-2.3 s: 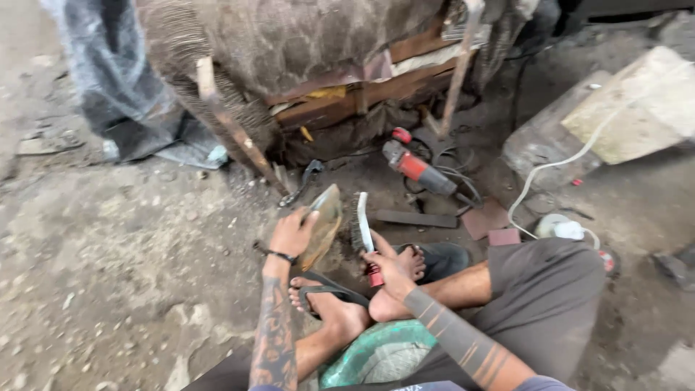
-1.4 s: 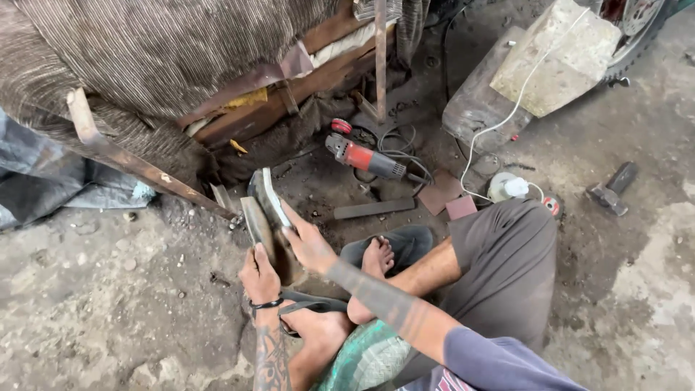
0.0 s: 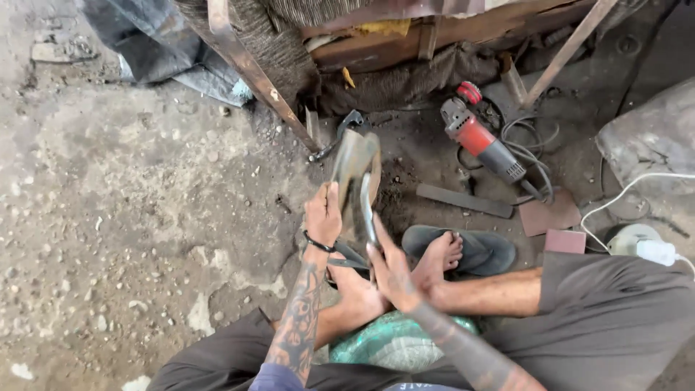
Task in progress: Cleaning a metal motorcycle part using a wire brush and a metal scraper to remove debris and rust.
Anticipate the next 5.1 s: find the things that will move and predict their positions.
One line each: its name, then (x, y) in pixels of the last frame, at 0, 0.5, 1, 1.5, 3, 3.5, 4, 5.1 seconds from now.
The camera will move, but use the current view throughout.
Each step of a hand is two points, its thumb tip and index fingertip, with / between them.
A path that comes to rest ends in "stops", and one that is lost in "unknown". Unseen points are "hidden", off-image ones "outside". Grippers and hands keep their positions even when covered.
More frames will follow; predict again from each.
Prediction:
rusty slotted metal engine cover: (354, 179) (352, 178) (360, 174) (338, 187) outside (194, 332) (263, 241) (364, 211)
red-handled wire brush: (369, 223) (374, 163) (383, 149) (453, 130) outside outside outside (399, 202)
left hand: (329, 186)/(338, 189) (338, 185)/(343, 186) (354, 189)/(353, 197) (289, 186)/(298, 184) outside (35, 342)/(88, 344) (172, 226)/(201, 228) (359, 182)/(352, 178)
right hand: (374, 245)/(376, 216) (371, 192)/(385, 160) (381, 167)/(386, 142) (455, 143)/(464, 114) outside outside unknown

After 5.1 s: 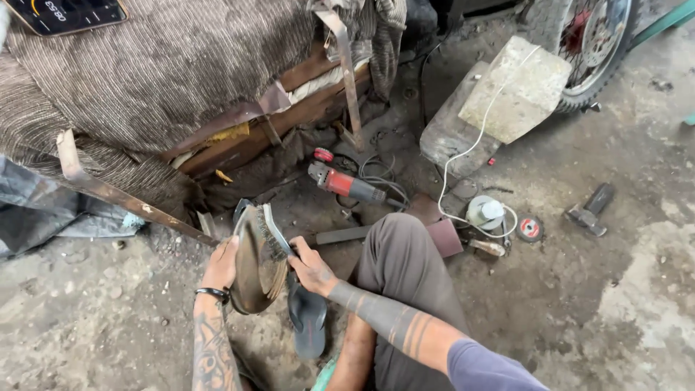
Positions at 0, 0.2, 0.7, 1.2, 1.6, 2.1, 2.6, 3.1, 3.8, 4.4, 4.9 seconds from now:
rusty slotted metal engine cover: (255, 261) (258, 260) (258, 256) (255, 255) (253, 253) (253, 255) (252, 252) (258, 247) (262, 245) (264, 242) (270, 242)
red-handled wire brush: (282, 241) (278, 236) (277, 231) (270, 236) (275, 233) (271, 242) (273, 240) (277, 229) (281, 235) (286, 236) (291, 229)
left hand: (237, 237)/(238, 238) (241, 238)/(247, 240) (227, 239)/(240, 244) (228, 230)/(240, 235) (233, 221)/(246, 236) (232, 219)/(244, 235) (225, 222)/(237, 228) (230, 218)/(240, 223) (238, 217)/(242, 224) (240, 219)/(248, 224) (254, 216)/(270, 232)
right hand: (289, 256)/(287, 251) (286, 247)/(286, 247) (284, 243)/(285, 246) (280, 250)/(282, 251) (275, 246)/(278, 243) (280, 254)/(282, 262) (276, 251)/(282, 246) (279, 240)/(284, 247) (289, 240)/(283, 248) (285, 245)/(294, 240) (290, 233)/(295, 236)

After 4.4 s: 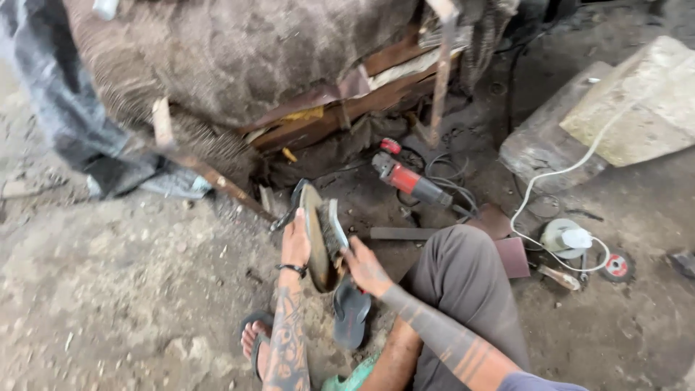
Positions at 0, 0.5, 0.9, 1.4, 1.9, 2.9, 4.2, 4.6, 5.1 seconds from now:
rusty slotted metal engine cover: (318, 239) (324, 241) (320, 240) (330, 243) (333, 241) (335, 242) (325, 239) (320, 239) (300, 238)
red-handled wire brush: (340, 236) (346, 229) (345, 248) (351, 233) (354, 219) (360, 224) (353, 222) (359, 216) (327, 230)
left hand: (299, 213)/(304, 217) (313, 213)/(325, 230) (311, 214)/(319, 226) (322, 217)/(331, 238) (327, 221)/(336, 232) (332, 213)/(339, 224) (317, 214)/(327, 230) (309, 211)/(319, 222) (278, 218)/(287, 215)
right hand: (339, 246)/(346, 241) (346, 234)/(348, 237) (346, 257)/(345, 264) (353, 243)/(363, 236) (354, 222)/(357, 230) (360, 226)/(360, 234) (349, 226)/(356, 224) (367, 223)/(362, 228) (336, 240)/(330, 221)

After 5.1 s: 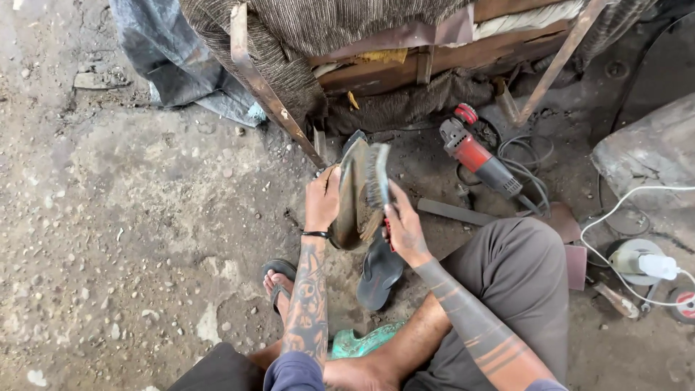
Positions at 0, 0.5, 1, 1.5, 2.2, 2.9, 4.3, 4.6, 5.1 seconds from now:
rusty slotted metal engine cover: (353, 195) (354, 198) (365, 205) (366, 208) (363, 211) (370, 214) (377, 211) (387, 218) (348, 202)
red-handled wire brush: (382, 193) (394, 191) (454, 173) outside outside (395, 216) (399, 215) (412, 200) (403, 209)
left hand: (336, 169)/(344, 168) (340, 171)/(344, 170) (359, 177)/(364, 173) (356, 185)/(361, 176) (352, 187)/(356, 181) (365, 183)/(371, 174) (373, 193)/(373, 183) (389, 198)/(389, 187) (322, 195)/(330, 185)
right hand: (389, 206)/(387, 184) (396, 199)/(396, 180) (451, 187)/(462, 155) outside outside/(685, 114) (396, 231)/(400, 199) (395, 231)/(406, 199) (412, 209)/(421, 180) (401, 213)/(414, 191)

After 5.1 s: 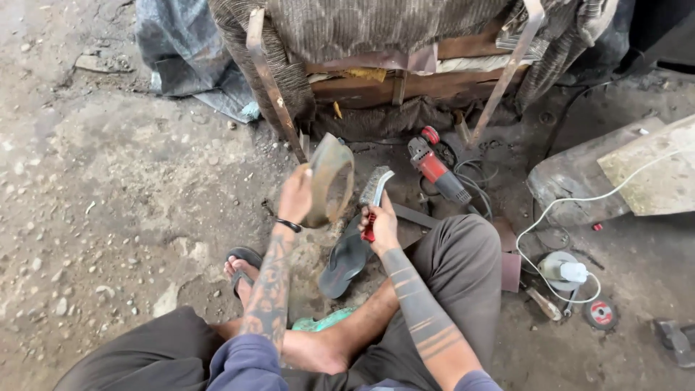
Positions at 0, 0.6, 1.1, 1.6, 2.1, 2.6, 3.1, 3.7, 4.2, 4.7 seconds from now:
rusty slotted metal engine cover: (328, 182) (273, 173) (274, 165) (301, 196) (299, 198) (306, 197) (309, 195) (313, 193) (319, 194) (319, 196)
red-handled wire brush: (374, 203) (395, 193) (388, 191) (369, 193) (346, 196) (377, 192) (359, 194) (351, 192) (341, 195) (346, 188)
left hand: (307, 172)/(314, 167) (210, 170)/(219, 173) (209, 163)/(228, 165) (253, 167)/(267, 187) (246, 176)/(263, 193) (251, 198)/(260, 197) (260, 198)/(274, 212) (298, 180)/(286, 190) (298, 179)/(298, 190) (295, 180)/(297, 194)
right hand: (371, 205)/(384, 190) (393, 198)/(399, 187) (387, 205)/(387, 191) (377, 206)/(378, 198) (352, 205)/(353, 201) (381, 193)/(377, 189) (365, 201)/(362, 198) (357, 201)/(353, 203) (351, 200)/(348, 195) (356, 199)/(353, 196)

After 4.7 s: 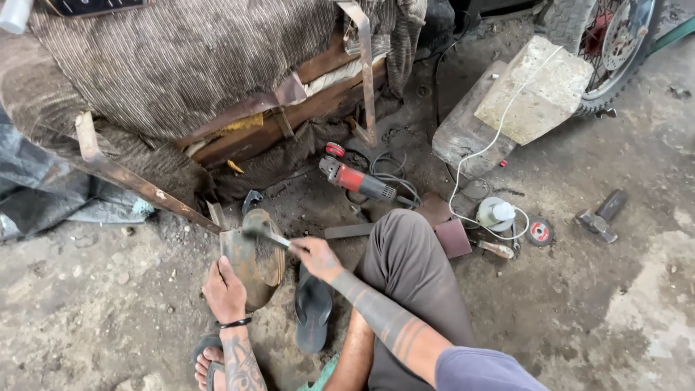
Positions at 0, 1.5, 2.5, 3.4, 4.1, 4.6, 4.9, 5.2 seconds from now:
red-handled wire brush: (278, 239) (279, 232) (290, 232) (282, 229) (290, 221) (284, 232) (299, 224) (307, 224)
left hand: (219, 259)/(230, 270) (221, 259)/(235, 267) (227, 257)/(223, 281) (238, 250)/(231, 277) (241, 254)/(232, 279) (236, 259)/(228, 268) (237, 257)/(231, 279) (227, 255)/(219, 251)
right hand: (292, 245)/(289, 243) (294, 241)/(288, 242) (300, 237)/(302, 235) (297, 232)/(292, 227) (302, 228)/(299, 221) (300, 234)/(295, 230) (313, 230)/(311, 227) (313, 227)/(307, 222)

